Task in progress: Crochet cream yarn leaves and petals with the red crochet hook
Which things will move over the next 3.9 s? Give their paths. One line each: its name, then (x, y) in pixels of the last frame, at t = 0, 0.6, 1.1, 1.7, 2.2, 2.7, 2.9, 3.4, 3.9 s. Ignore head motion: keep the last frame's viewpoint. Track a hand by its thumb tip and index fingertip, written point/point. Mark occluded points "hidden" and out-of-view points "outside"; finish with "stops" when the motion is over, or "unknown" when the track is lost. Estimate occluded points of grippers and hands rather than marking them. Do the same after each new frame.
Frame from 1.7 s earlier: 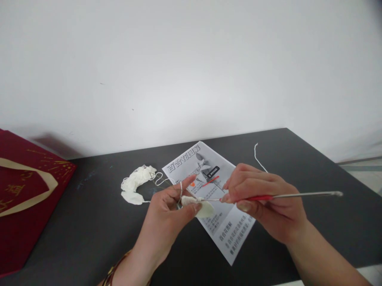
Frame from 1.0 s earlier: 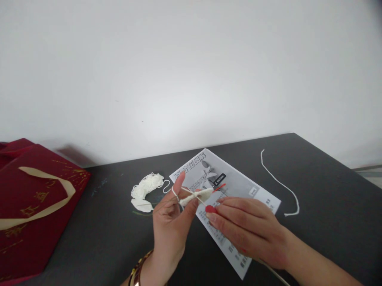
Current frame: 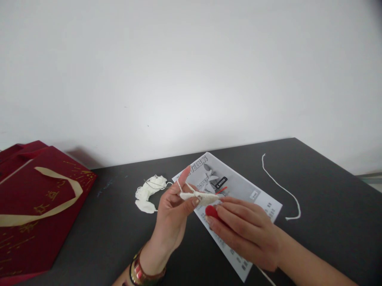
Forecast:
red crochet hook: (232, 234) (252, 225) (256, 189) (226, 183) (223, 184) (227, 184) (234, 188) (235, 200) (240, 192)
cream crocheted petal: (200, 197) (197, 193) (205, 216) (199, 194) (200, 194) (200, 193) (198, 193) (197, 195) (195, 203)
left hand: (199, 194)/(188, 168) (197, 193)/(196, 179) (209, 213)/(208, 189) (203, 196)/(199, 177) (202, 195)/(193, 176) (202, 196)/(195, 177) (203, 194)/(192, 174) (197, 192)/(192, 170) (194, 197)/(193, 173)
right hand: (220, 228)/(209, 222) (232, 215)/(221, 210) (243, 189)/(237, 193) (222, 177)/(217, 182) (221, 179)/(216, 182) (222, 178)/(216, 182) (222, 186)/(218, 185) (224, 200)/(218, 195) (233, 192)/(227, 189)

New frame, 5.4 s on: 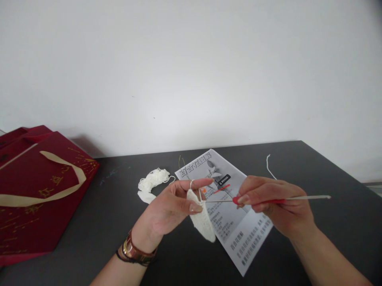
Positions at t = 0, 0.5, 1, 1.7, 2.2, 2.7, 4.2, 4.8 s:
red crochet hook: (263, 200) (252, 186) (232, 181) (225, 183) (240, 203) (250, 192) (228, 182) (233, 183)
cream crocheted petal: (201, 217) (204, 218) (208, 189) (207, 191) (208, 191) (206, 196) (207, 194) (207, 192)
left hand: (201, 208)/(211, 182) (207, 215)/(212, 193) (212, 194)/(211, 175) (210, 188)/(197, 164) (210, 188)/(201, 170) (204, 190)/(202, 164) (214, 193)/(209, 175) (214, 192)/(207, 171)
right hand: (253, 207)/(245, 204) (249, 184)/(243, 186) (230, 176)/(224, 180) (227, 178)/(221, 181) (226, 196)/(223, 189) (235, 192)/(232, 189) (228, 177)/(221, 178) (230, 175)/(221, 179)

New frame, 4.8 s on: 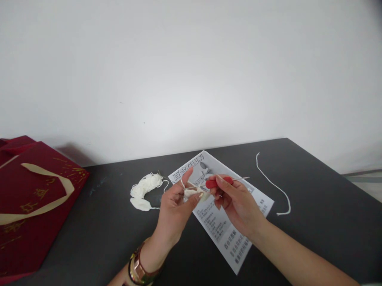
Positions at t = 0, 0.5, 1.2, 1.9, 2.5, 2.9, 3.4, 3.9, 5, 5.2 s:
red crochet hook: (220, 182) (224, 185) (222, 180) (222, 217) (222, 184) (233, 183) (246, 185) (230, 182) (252, 200) (232, 232)
cream crocheted petal: (196, 193) (196, 193) (196, 193) (193, 194) (202, 211) (203, 216) (202, 214) (201, 215) (199, 209) (194, 198)
left hand: (202, 192)/(196, 173) (200, 191)/(197, 184) (198, 194)/(187, 172) (200, 190)/(190, 168) (205, 204)/(198, 175) (210, 209)/(204, 179) (209, 207)/(201, 178) (209, 208)/(201, 178) (206, 200)/(194, 175) (201, 195)/(189, 173)
right hand: (217, 174)/(210, 179) (218, 178)/(212, 179) (220, 174)/(214, 180) (215, 213)/(205, 203) (222, 176)/(217, 185) (231, 177)/(228, 186) (237, 184)/(232, 191) (226, 173)/(224, 182) (229, 204)/(223, 204) (216, 225)/(210, 219)

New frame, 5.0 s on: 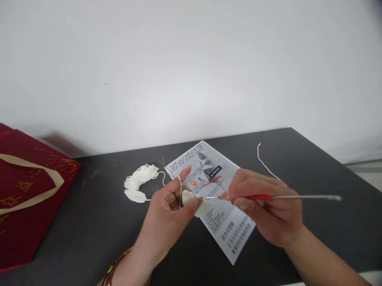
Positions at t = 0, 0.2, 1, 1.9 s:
red crochet hook: (261, 198) (234, 233) (231, 218) (266, 214)
cream crocheted petal: (196, 203) (191, 192) (201, 189) (197, 187)
left hand: (204, 194)/(191, 166) (199, 188)/(186, 164) (197, 191)/(179, 159) (196, 187)/(185, 155)
right hand: (232, 201)/(225, 201) (215, 224)/(208, 217) (220, 219)/(207, 211) (236, 206)/(223, 204)

